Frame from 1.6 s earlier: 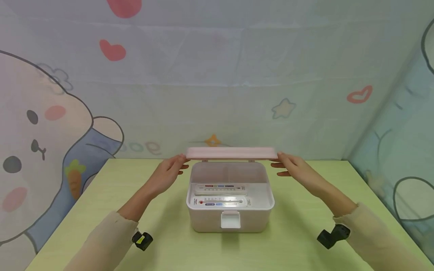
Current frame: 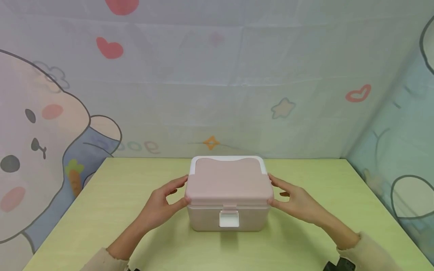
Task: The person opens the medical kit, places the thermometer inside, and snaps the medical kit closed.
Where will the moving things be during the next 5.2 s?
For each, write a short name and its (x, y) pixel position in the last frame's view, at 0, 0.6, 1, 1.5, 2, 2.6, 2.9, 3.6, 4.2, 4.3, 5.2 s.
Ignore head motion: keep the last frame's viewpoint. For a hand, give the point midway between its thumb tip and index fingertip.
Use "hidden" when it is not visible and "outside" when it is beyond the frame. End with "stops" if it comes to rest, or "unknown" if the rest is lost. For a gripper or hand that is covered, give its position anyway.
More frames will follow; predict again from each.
left hand: (191, 184) (190, 186) (190, 188) (183, 192) (185, 201) (200, 214) (208, 218) (219, 220) (220, 218) (221, 217) (221, 212)

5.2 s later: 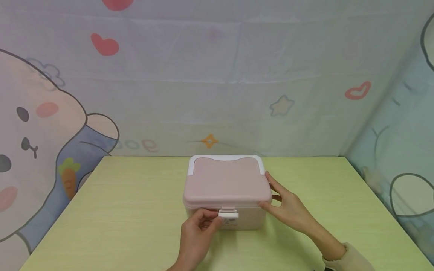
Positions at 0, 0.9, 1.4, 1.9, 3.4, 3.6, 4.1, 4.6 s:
left hand: (220, 212) (219, 210) (220, 210) (220, 210) (212, 207) (205, 204) (186, 185) (176, 177)

